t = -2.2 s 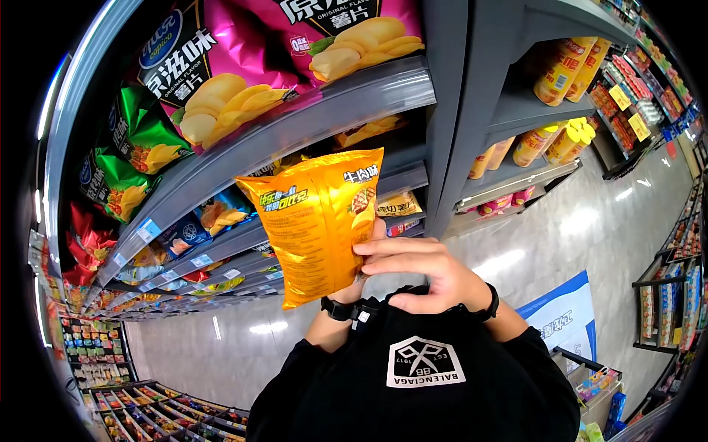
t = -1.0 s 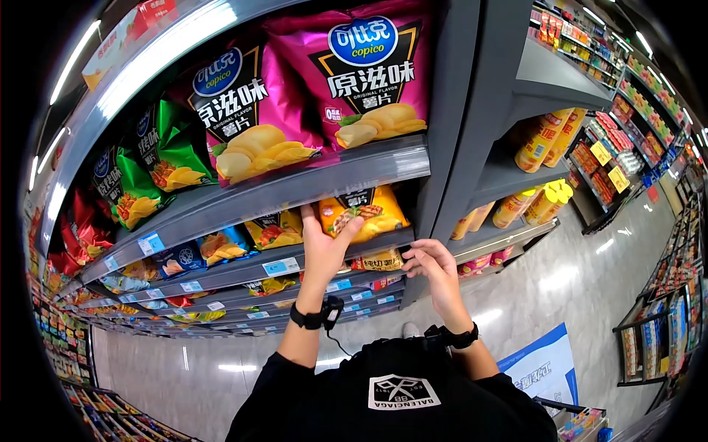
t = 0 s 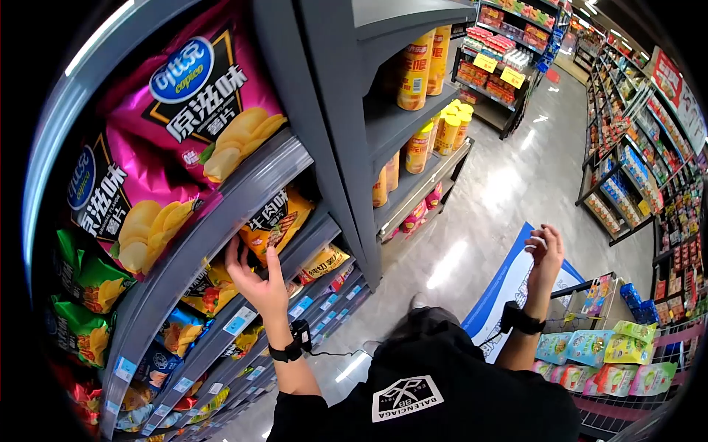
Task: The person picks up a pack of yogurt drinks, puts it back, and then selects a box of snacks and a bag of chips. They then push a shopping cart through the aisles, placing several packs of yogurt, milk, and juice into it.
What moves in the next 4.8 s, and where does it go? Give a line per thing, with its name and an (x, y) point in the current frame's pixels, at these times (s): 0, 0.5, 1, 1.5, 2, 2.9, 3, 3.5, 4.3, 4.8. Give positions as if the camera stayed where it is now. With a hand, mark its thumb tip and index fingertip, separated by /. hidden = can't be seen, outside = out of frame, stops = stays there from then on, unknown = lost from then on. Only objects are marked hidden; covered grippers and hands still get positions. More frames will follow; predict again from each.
left hand: (269, 246)/(236, 236) (388, 243)/(378, 239) (491, 219)/(484, 206) (507, 153)/(504, 144) (500, 126)/(493, 120) (521, 101)/(514, 99) (516, 98)/(509, 97) (474, 66)/(467, 65) (441, 50)/(433, 51) (424, 51)/(418, 61)
right hand: (548, 228)/(543, 222) (482, 202)/(479, 195) (520, 201)/(519, 194) (532, 146)/(531, 143) (531, 118)/(529, 116) (534, 96)/(531, 95) (528, 92)/(525, 91) (489, 56)/(486, 55) (464, 33)/(463, 33) (444, 30)/(443, 30)

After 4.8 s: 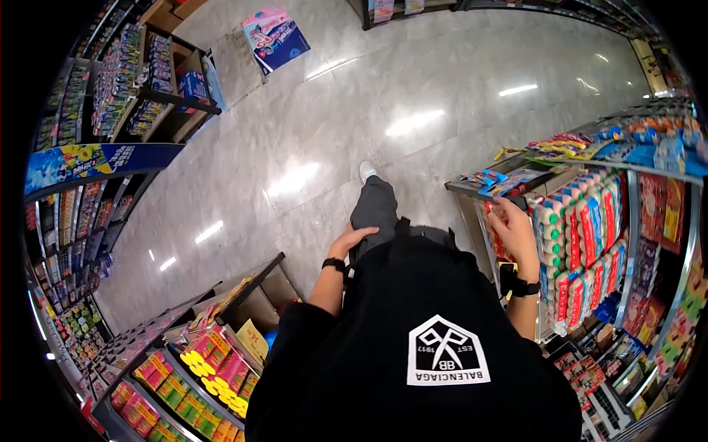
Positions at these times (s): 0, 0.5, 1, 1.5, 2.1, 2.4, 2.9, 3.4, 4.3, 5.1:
left hand: (377, 225)/(361, 217) (352, 205)/(342, 211) (386, 114)/(374, 124) (457, 28)/(438, 34) outside outside outside (589, 5)/(585, 5) (616, 21)/(613, 21) (635, 32)/(633, 31)
right hand: (492, 213)/(497, 197) (470, 133)/(471, 123) (513, 65)/(510, 60) (548, 25)/(546, 26) (562, 79)/(558, 81) (583, 72)/(580, 72) (597, 44)/(595, 47) (618, 61)/(615, 62) (636, 68)/(634, 69) (654, 70)/(653, 70)

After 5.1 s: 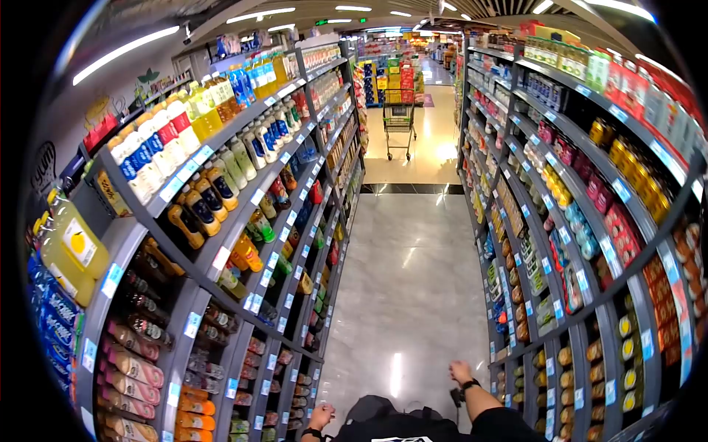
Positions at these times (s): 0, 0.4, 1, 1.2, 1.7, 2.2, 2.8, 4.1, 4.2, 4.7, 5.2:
left hand: (334, 406)/(332, 405) (346, 356)/(350, 357) (385, 240)/(384, 241) (374, 264)/(372, 268) (400, 199)/(395, 203) (405, 170)/(402, 174) (408, 145)/(406, 148) (405, 134)/(404, 137) (408, 132)/(406, 136) (415, 126)/(415, 131) (421, 122)/(422, 126)
right hand: (451, 361)/(450, 361) (449, 331)/(450, 332) (464, 289)/(464, 291) (463, 235)/(462, 237) (447, 189)/(447, 191) (473, 184)/(474, 187) (460, 147)/(459, 149) (404, 119)/(404, 120) (401, 116)/(401, 117) (401, 124)/(401, 126) (395, 127)/(396, 128)

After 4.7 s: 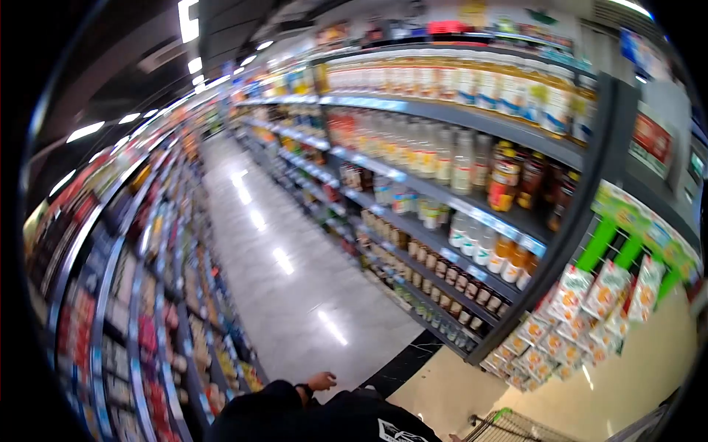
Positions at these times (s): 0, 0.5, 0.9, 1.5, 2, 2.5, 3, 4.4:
black shopping cart with green corners: (514, 429) (505, 416) (497, 406) (486, 392) (470, 387) (456, 385) (435, 383) (363, 368)
left hand: (337, 382)/(335, 376) (327, 393)/(323, 388) (326, 399)/(322, 394) (323, 404)/(319, 397) (319, 408)/(315, 403) (317, 410)/(313, 404) (319, 396)/(316, 391) outside
right hand: (449, 434)/(448, 433) (441, 408)/(440, 411) (437, 408)/(437, 411) (442, 404)/(445, 402) (436, 420)/(442, 416) (430, 409)/(429, 409) (440, 404)/(437, 408) (406, 395)/(403, 399)

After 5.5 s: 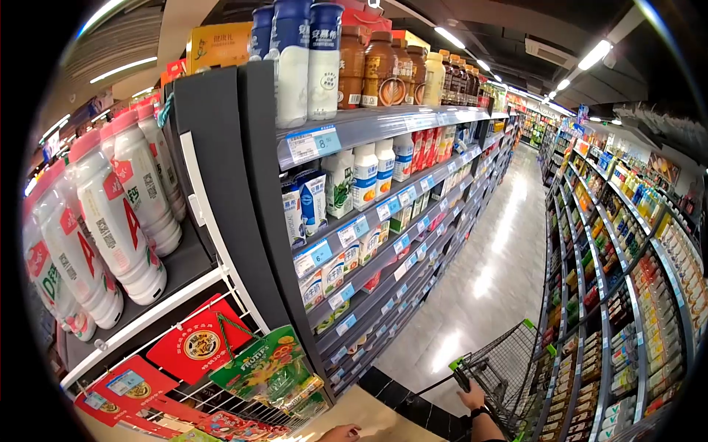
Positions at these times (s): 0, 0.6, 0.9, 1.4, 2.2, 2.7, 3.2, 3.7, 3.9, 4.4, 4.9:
black shopping cart with green corners: (507, 370) (504, 369) (501, 370) (472, 371) (446, 378) (453, 377) (437, 380) (422, 388) (418, 393) (407, 398) (402, 393)
left hand: (360, 436)/(360, 428) outside outside outside/(393, 436) (400, 431)/(395, 432) (400, 441)/outside outside outside outside outside outside
right hand: (458, 389)/(469, 378) (456, 428)/(461, 411) (434, 434)/(439, 410) outside/(413, 424) (432, 438)/(426, 435) (469, 401)/(463, 398) (490, 406)/(483, 403) (461, 394)/(456, 389) (447, 389)/(442, 384) (367, 320)/(360, 296) (352, 304)/(345, 289)

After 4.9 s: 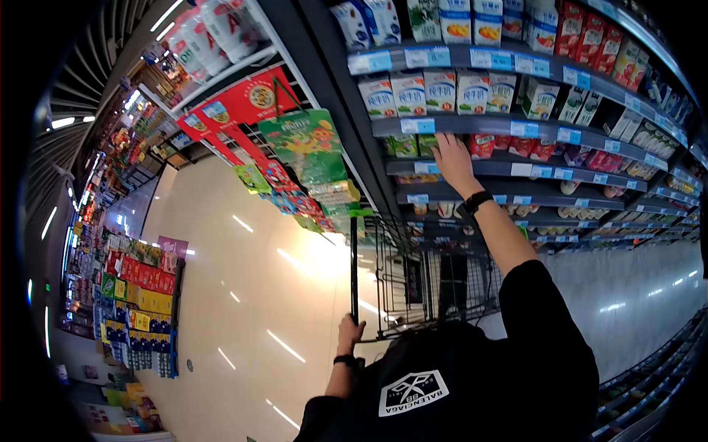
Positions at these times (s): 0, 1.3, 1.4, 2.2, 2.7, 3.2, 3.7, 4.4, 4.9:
black shopping cart with green corners: (426, 276) (399, 269) (398, 270) (409, 273) (409, 273) (409, 273) (409, 273) (394, 253) (399, 251)
small green drink carton: (444, 145) (421, 252) stops
small green drink carton: (426, 145) (426, 145) (426, 145) (426, 145) (409, 140) (405, 243) (423, 279) (422, 268) (406, 256)
left hand: (365, 319)/(352, 312) (354, 283)/(348, 290) (353, 284)/(348, 291) (358, 284)/(339, 270) (385, 277)/(369, 261) (402, 271)/(371, 247) (423, 287)/(410, 272) (361, 274)/(342, 271) (358, 272)/(340, 270)
right hand: (435, 149)/(437, 131) (419, 257)/(422, 245) (416, 261)/(419, 250) (404, 155)/(412, 129) (396, 147)/(410, 129) (399, 241)/(408, 228) (421, 272)/(425, 264) (422, 272)/(419, 259) (414, 254)/(415, 243)

